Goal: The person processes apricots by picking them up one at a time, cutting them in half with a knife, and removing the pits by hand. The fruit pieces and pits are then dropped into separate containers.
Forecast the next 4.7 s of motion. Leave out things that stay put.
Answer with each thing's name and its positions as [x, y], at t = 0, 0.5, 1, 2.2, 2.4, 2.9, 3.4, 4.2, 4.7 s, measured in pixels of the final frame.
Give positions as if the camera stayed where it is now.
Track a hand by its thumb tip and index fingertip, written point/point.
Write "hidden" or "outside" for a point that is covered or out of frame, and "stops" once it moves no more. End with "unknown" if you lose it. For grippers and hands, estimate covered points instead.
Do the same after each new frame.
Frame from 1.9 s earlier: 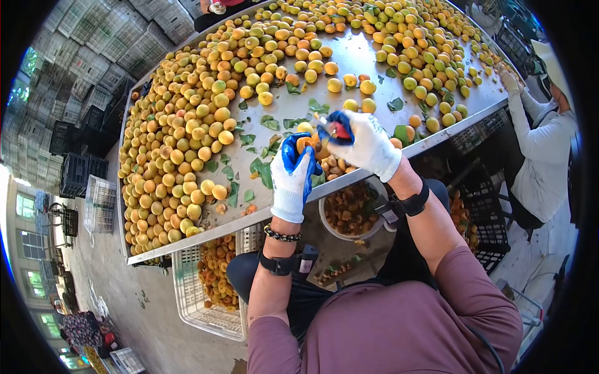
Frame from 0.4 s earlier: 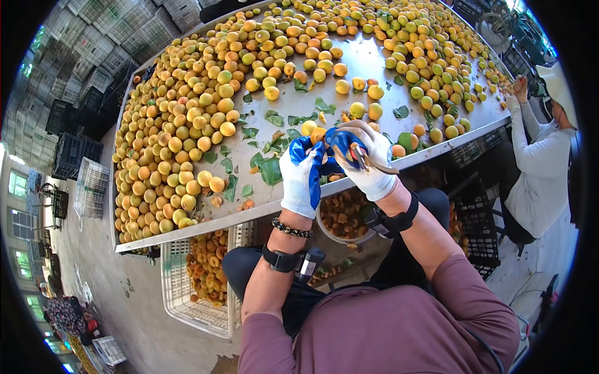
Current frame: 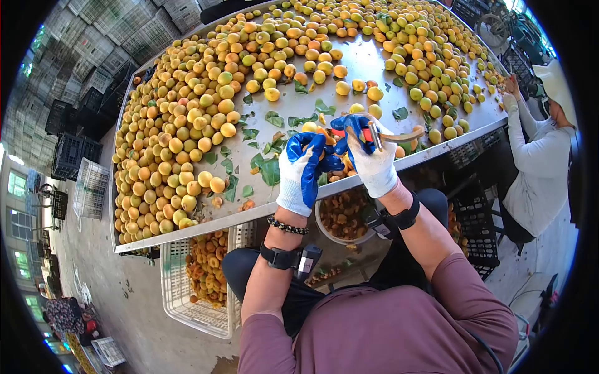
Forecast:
red-handled curved knife: [376, 137] [391, 127] [405, 103] [373, 98] [335, 126] [374, 116] [433, 102] [445, 93] [436, 92]
apricot: [323, 137] [324, 144] [342, 148] [339, 157] [305, 137] [307, 153] [194, 227] hidden hidden
apricot: [399, 152] [399, 152] [399, 152] [399, 152] [399, 152] [399, 152] [399, 152] [390, 136] [382, 122]
left hand: [321, 138]/[322, 138] [312, 136]/[329, 130] [347, 147]/[348, 133] [341, 171]/[345, 151] [312, 140]/[312, 130] [309, 133]/[312, 130] [200, 233]/[188, 220] [402, 153]/[397, 146] [381, 135]/[377, 114]
right hand: [343, 136]/[350, 122] [356, 127]/[358, 119] [383, 101]/[369, 96] [358, 103]/[353, 117] [333, 134]/[338, 129] [370, 123]/[374, 122] [423, 105]/[422, 103] [437, 96]/[436, 97] [427, 99]/[424, 99]

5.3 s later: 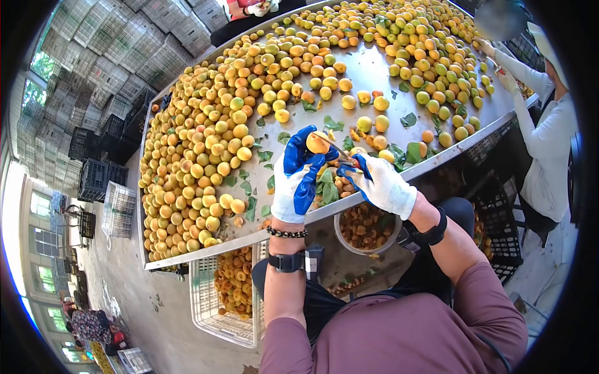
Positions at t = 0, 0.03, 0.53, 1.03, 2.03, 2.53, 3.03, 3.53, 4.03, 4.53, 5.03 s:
red-handled curved knife: [346, 157] [345, 157] [341, 162] [336, 165] [330, 170] [336, 158] [341, 141] [347, 135] [390, 118] [373, 139] [352, 159]
apricot: [317, 142] [316, 143] [323, 153] [317, 152] [312, 153] [293, 151] [320, 158] [322, 157] [324, 166] [331, 167] [320, 171]
left hand: [323, 155]/[315, 131] [321, 155]/[314, 131] [328, 164]/[318, 140] [308, 153]/[323, 148] [309, 150]/[322, 152] [291, 147]/[302, 147] [318, 155]/[326, 149] [311, 159]/[328, 149] [318, 159]/[328, 156] [328, 161]/[333, 156] [328, 167]/[329, 159]
right hand: [350, 173]/[352, 166] [349, 174]/[351, 166] [343, 177]/[348, 172] [338, 180]/[340, 172] [328, 185]/[328, 174] [330, 169]/[330, 163] [331, 161]/[331, 150] [342, 151]/[337, 142] [372, 134]/[369, 111] [353, 153]/[355, 137] [337, 172]/[338, 145]

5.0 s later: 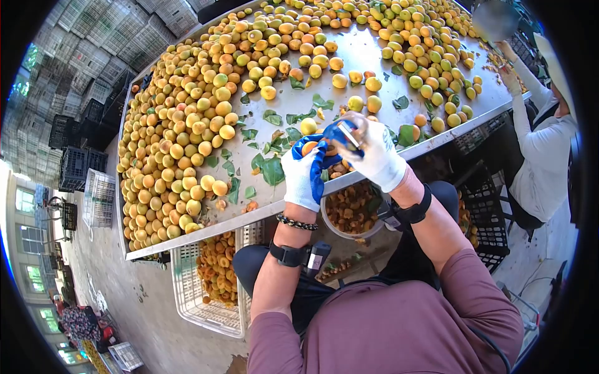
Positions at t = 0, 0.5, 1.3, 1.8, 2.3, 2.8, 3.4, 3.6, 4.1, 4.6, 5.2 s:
red-handled curved knife: [349, 137] [352, 142] [369, 107] [368, 110] [464, 88] [504, 102] [488, 86] [441, 87] [340, 142] [327, 152] [319, 153]
apricot: [313, 149] [313, 148] [314, 146] [323, 145] [198, 214] hidden hidden hidden hidden hidden hidden
apricot: [413, 133] [413, 133] [413, 133] [413, 133] [413, 133] [413, 133] [399, 104] [362, 100] [309, 120] [308, 139] [300, 136]
left hand: [320, 144]/[322, 136] [317, 142]/[318, 136] [314, 143]/[317, 138] [319, 141]/[322, 136] [191, 214]/[185, 203] [393, 131]/[383, 108] [406, 110]/[402, 95] [364, 103]/[355, 87] [306, 129]/[302, 110] [306, 146]/[303, 128] [284, 135]/[305, 128]
right hand: [332, 149]/[335, 121] [332, 154]/[334, 126] [347, 114]/[346, 110] [370, 98]/[354, 104] [468, 74]/[449, 68] [509, 93]/[495, 85] [481, 82]/[472, 76] [434, 94]/[428, 93] [344, 158]/[343, 146] [325, 169]/[330, 159] [318, 170]/[325, 161]

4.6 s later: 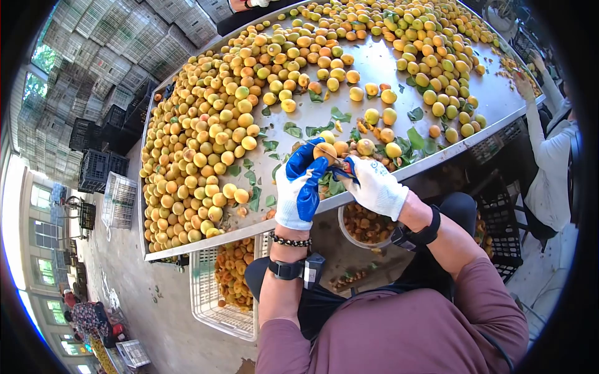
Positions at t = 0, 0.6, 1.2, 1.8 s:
red-handled curved knife: [343, 165] [335, 165] [336, 165] [325, 165]
apricot: [325, 152] [317, 149] [315, 150] [313, 160]
left hand: [322, 159]/[320, 141] [302, 149]/[322, 141] [322, 149]/[318, 142] [315, 152]/[324, 154]
right hand: [340, 180]/[345, 171] [334, 181]/[340, 172] [333, 178]/[336, 170] [325, 177]/[326, 188]

